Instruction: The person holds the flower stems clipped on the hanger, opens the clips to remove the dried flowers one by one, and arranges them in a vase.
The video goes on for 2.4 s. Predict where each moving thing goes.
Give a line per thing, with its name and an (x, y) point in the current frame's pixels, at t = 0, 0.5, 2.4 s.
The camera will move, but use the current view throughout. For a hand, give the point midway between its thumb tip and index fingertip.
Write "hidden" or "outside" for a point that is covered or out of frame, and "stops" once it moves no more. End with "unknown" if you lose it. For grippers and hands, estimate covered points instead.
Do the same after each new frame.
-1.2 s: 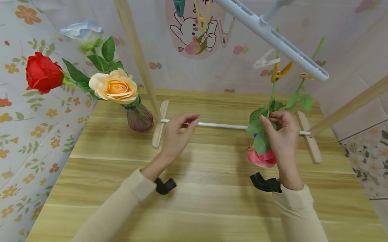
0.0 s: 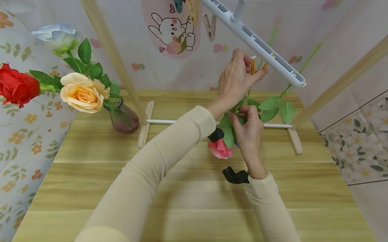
pink rose: (227, 133) (231, 134) (244, 136)
yellow clothes clip: (255, 67) (253, 68) (255, 78)
left hand: (261, 67) (259, 66) (209, 118)
right hand: (238, 111) (240, 112) (282, 117)

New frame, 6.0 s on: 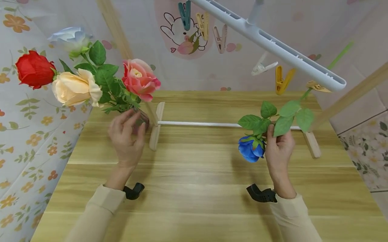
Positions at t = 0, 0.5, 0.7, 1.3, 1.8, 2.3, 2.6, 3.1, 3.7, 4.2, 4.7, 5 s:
blue rose: (268, 126) (266, 128) (266, 132) (263, 143) (266, 143) (273, 144) (277, 145) (278, 146) (278, 148) (276, 148) (274, 147) (274, 151)
beige clothes clip: (318, 87) (318, 87) (318, 87) (318, 87) (311, 102) (320, 102) (327, 101) (330, 102) (326, 102) (323, 101) (319, 99) (320, 103)
left hand: (145, 116) (259, 113) (288, 108) (308, 100) (310, 97) (316, 97) (323, 97) (326, 98) (321, 100) (317, 99) stops
right hand: (271, 125) (266, 126) (264, 128) (264, 136) (264, 137) (271, 141) (276, 145) (277, 146) (278, 150) stops

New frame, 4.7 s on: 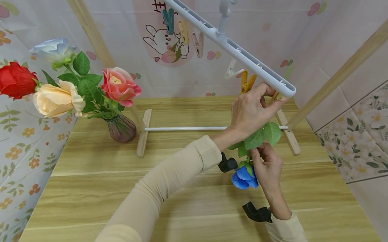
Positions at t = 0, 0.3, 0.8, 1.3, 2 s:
blue rose: (253, 145) (254, 149) (256, 157) (245, 169) (192, 145)
beige clothes clip: (278, 97) (279, 101) (285, 103) stops
left hand: (283, 99) (284, 99) (268, 115) (236, 140) (166, 146)
right hand: (255, 148) (256, 149) (259, 156) (249, 168) unknown

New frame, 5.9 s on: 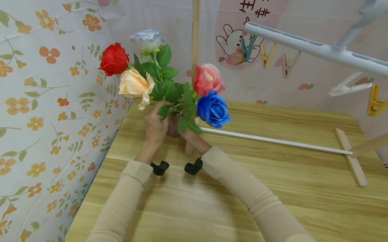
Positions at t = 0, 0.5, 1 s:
blue rose: (195, 110) (173, 111) (178, 111)
left hand: (173, 107) (163, 111) unknown

